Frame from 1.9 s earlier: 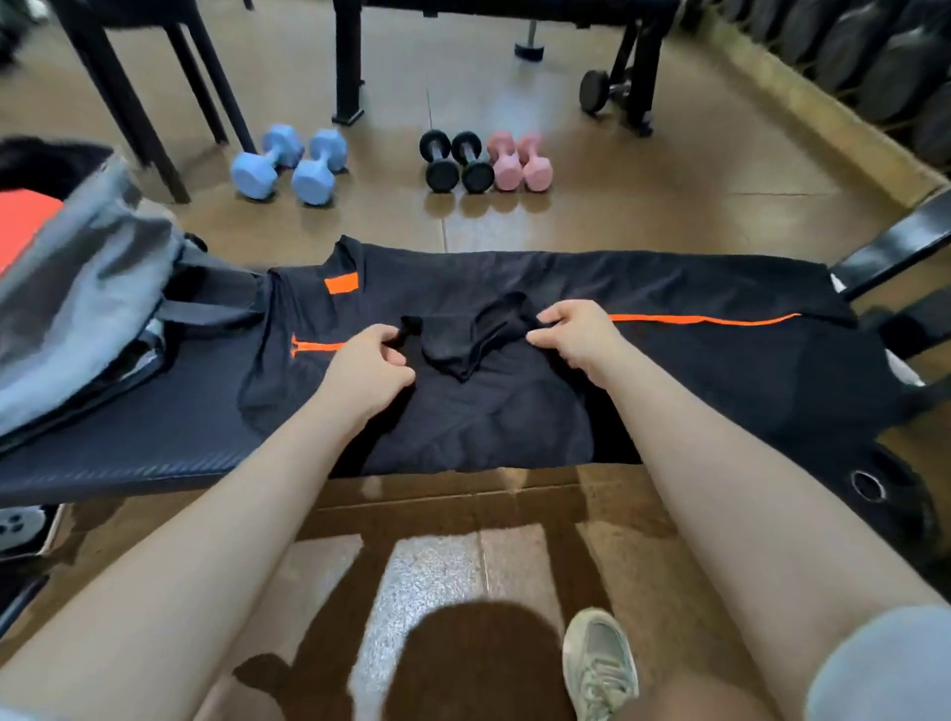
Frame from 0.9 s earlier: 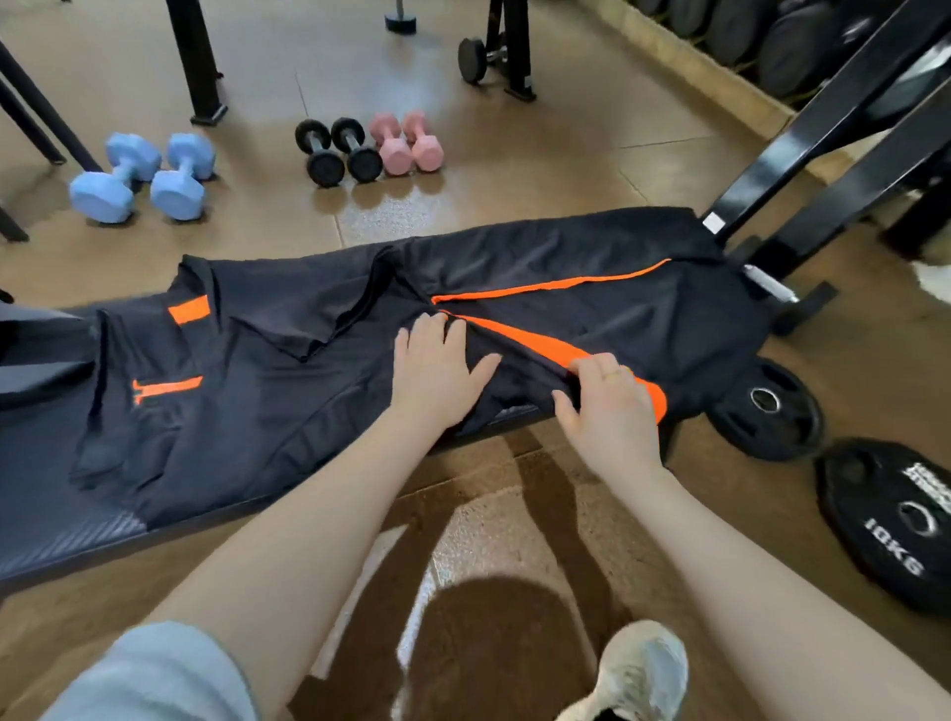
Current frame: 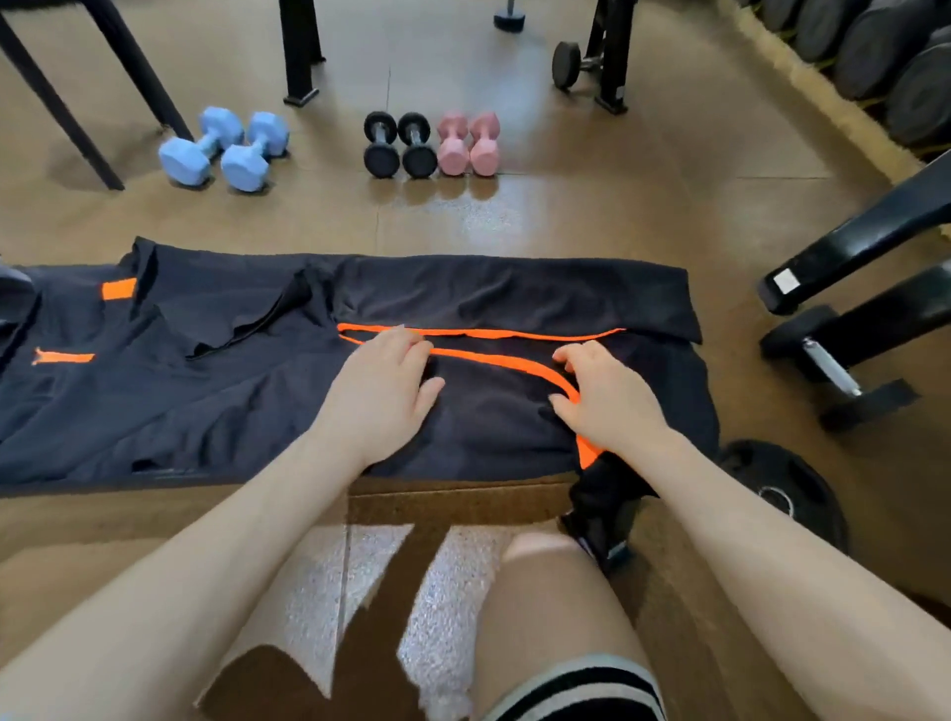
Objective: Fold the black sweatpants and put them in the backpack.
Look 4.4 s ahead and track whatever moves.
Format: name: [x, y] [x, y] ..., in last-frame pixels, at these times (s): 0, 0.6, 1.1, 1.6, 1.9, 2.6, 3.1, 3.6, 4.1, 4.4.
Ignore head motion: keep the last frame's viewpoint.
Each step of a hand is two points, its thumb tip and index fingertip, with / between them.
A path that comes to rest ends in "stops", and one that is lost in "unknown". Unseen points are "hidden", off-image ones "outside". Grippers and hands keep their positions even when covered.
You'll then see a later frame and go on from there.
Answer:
black sweatpants with orange stripes: [334, 364] [371, 354] [402, 350] [412, 352] [410, 354] [428, 357] [423, 357] [382, 363] [356, 366] [324, 376]
left hand: [444, 377]/[420, 356] [536, 353]/[524, 360] [606, 382]/[599, 379] [646, 423]/[628, 355] [649, 424]/[624, 357] [652, 434]/[621, 355] [642, 411]/[608, 349] [548, 372]/[515, 323] [278, 337]/[271, 296] [207, 332]/[209, 304]
right hand: [554, 391]/[557, 356] [690, 391]/[690, 397] [708, 382]/[708, 408] [744, 353]/[721, 362] [747, 365]/[731, 367] [740, 427]/[732, 426] [726, 361]/[724, 358] [618, 376]/[628, 333] [330, 300]/[346, 274] [303, 291]/[307, 293]

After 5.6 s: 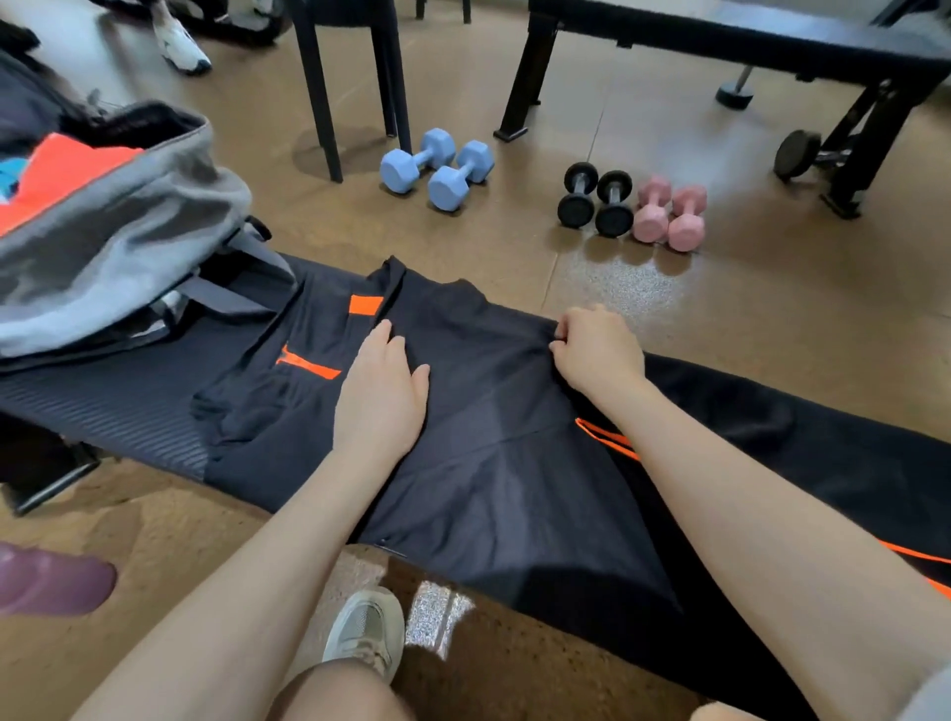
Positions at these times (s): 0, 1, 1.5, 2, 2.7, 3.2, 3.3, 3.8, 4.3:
black sweatpants with orange stripes: [528, 461] [456, 434] [438, 425] [477, 441] [654, 474] [715, 494] [715, 488] [747, 519] [641, 499]
left hand: [419, 361]/[394, 328] [381, 261]/[395, 264] [391, 282]/[378, 266] [353, 224]/[362, 222] outside outside outside outside [812, 569]/[841, 508]
right hand: [557, 333]/[562, 328] [389, 276]/[409, 280] [414, 271]/[397, 262] [368, 316]/[369, 280] outside outside outside outside [883, 360]/[905, 362]

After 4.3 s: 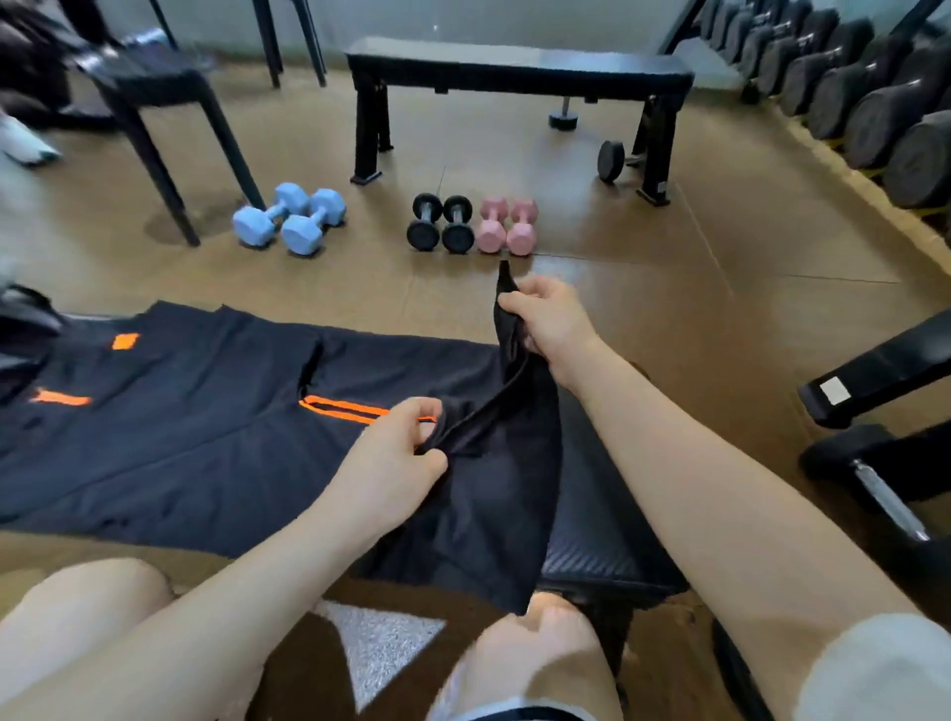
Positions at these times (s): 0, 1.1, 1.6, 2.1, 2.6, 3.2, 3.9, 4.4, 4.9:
black sweatpants with orange stripes: [297, 439] [231, 430] [168, 445] [153, 448] [164, 429] [178, 430] [195, 417] [205, 420] [194, 409]
left hand: [430, 460]/[454, 412] [183, 405]/[160, 401] outside outside [104, 424]/[76, 380] [164, 433]/[161, 403] [288, 550]/[277, 536] [162, 473]/[146, 478] [52, 412]/[43, 398]
right hand: [500, 302]/[504, 299] [264, 252]/[264, 274] [123, 310]/[133, 319] [108, 305]/[110, 302] [120, 375]/[118, 350] [324, 324]/[336, 309] [388, 335]/[394, 321] [341, 278]/[323, 274] [241, 269]/[243, 279]

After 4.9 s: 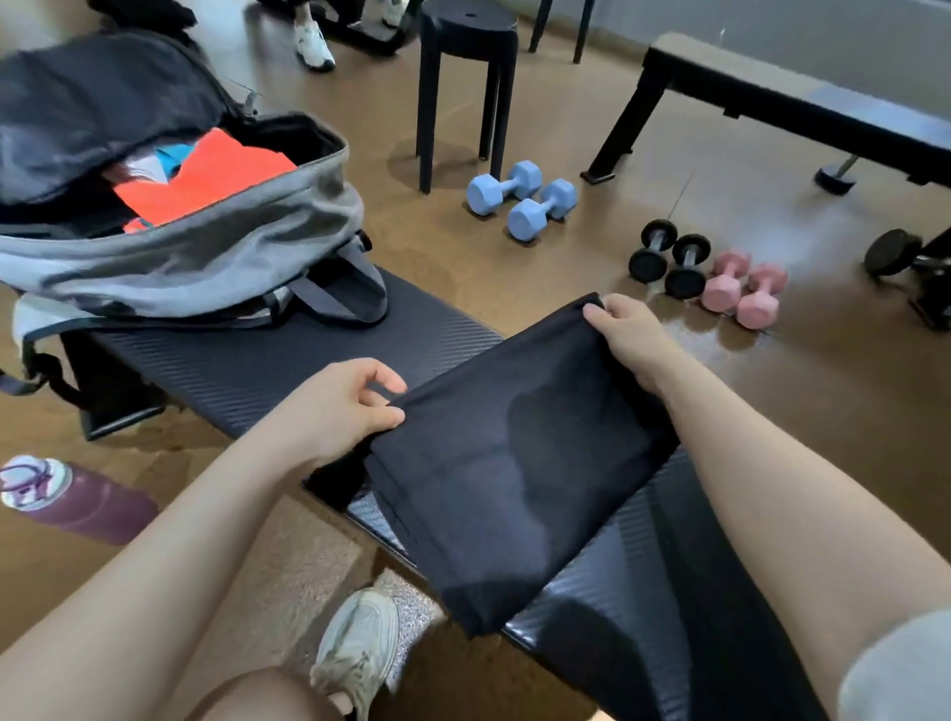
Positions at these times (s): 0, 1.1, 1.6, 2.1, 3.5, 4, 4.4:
black sweatpants with orange stripes: [513, 453] [525, 445] [521, 438] [703, 654] [586, 516] [501, 512] [500, 495]
left hand: [405, 410]/[407, 395] [584, 590]/[513, 491] [465, 518]/[471, 490] [516, 453]/[544, 438] [610, 525]/[592, 421] [469, 411]/[466, 420] [455, 419]/[447, 395]
right hand: [586, 306]/[595, 325] [603, 505]/[592, 459] [648, 456]/[621, 426] [906, 590]/[781, 494] [645, 440]/[644, 428] [458, 447]/[438, 459] [473, 517]/[499, 399]

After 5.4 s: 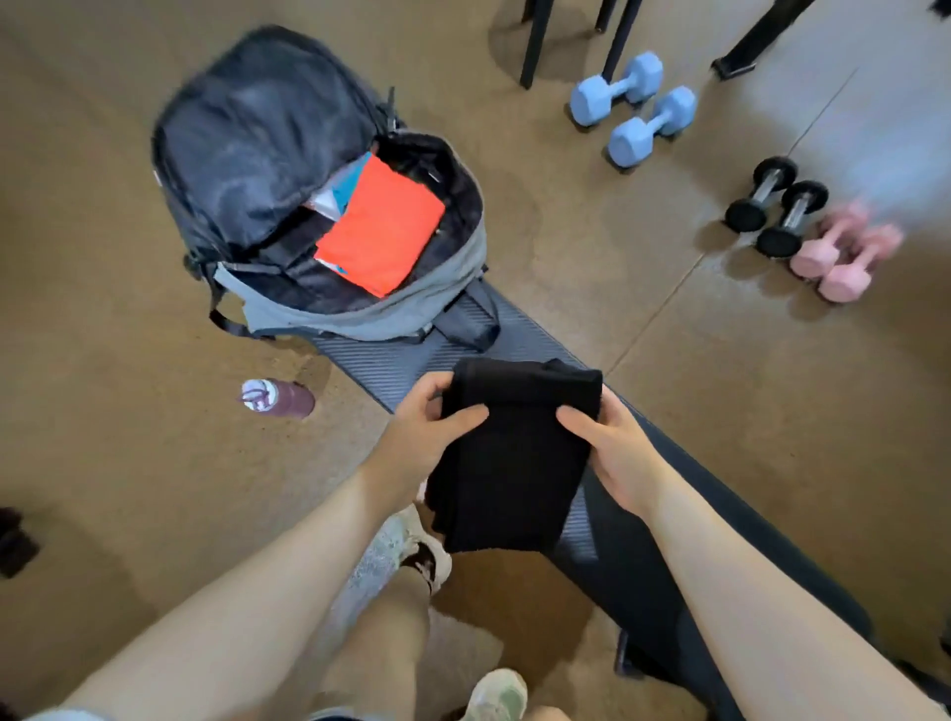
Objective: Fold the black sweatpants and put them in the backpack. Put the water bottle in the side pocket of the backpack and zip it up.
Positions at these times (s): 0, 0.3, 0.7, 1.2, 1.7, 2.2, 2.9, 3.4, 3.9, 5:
black sweatpants with orange stripes: [516, 453] [377, 302] [357, 205] [357, 226] [316, 190] [266, 177] [266, 177] hidden hidden hidden
gray and black backpack: [319, 201] [319, 201] [319, 201] [321, 195] [312, 178] [319, 209] [271, 177] [288, 187] [311, 203] [391, 242]
left hand: [485, 408]/[481, 388] [334, 249]/[329, 225] [337, 149]/[327, 130] [389, 261]/[403, 211] [320, 180]/[342, 161] [154, 154]/[148, 141] [127, 21]/[148, 38] [273, 218]/[284, 189] [349, 260]/[362, 238] [155, 449]/[162, 440]
right hand: [553, 409]/[552, 382] [423, 251]/[413, 226] [382, 189]/[382, 192] [425, 293]/[444, 286] [410, 217]/[375, 204] [310, 156]/[302, 173] [276, 169]/[254, 153] [310, 170]/[295, 162] [414, 215]/[392, 207] [240, 418]/[244, 379]

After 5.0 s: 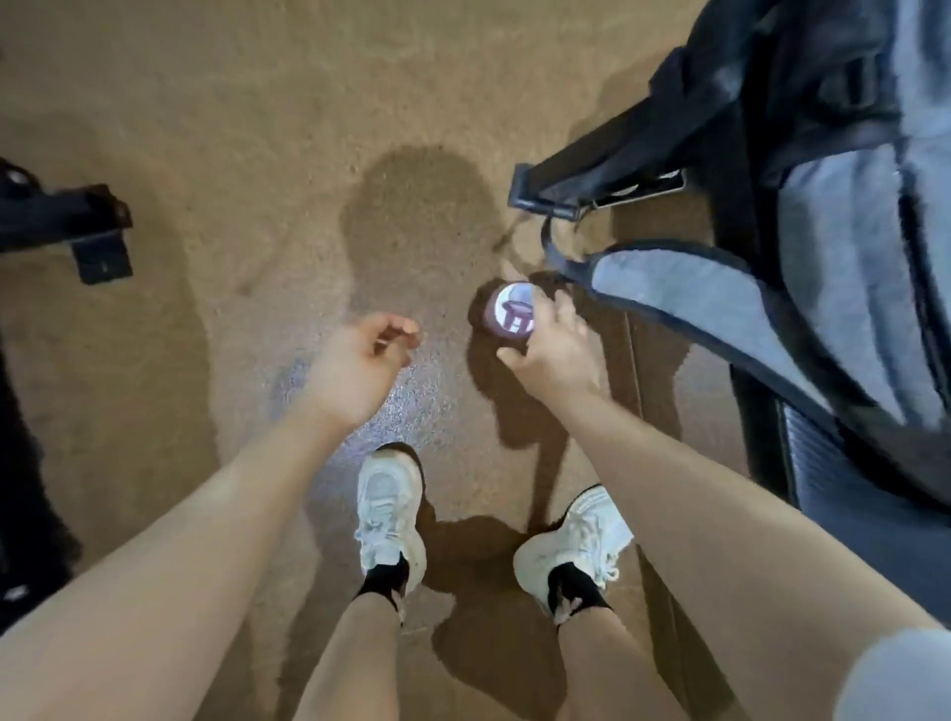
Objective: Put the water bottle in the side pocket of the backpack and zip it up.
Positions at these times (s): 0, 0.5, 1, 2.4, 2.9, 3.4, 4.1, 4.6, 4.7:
gray and black backpack: [847, 253] [847, 253] [847, 253] [773, 254] [714, 249] [738, 251] [672, 260] [710, 258] [726, 256]
purple water bottle: [513, 311] [495, 323] outside outside outside outside outside outside outside
left hand: [402, 334]/[419, 327] [427, 385]/[439, 378] outside/[899, 150] outside outside outside outside outside outside

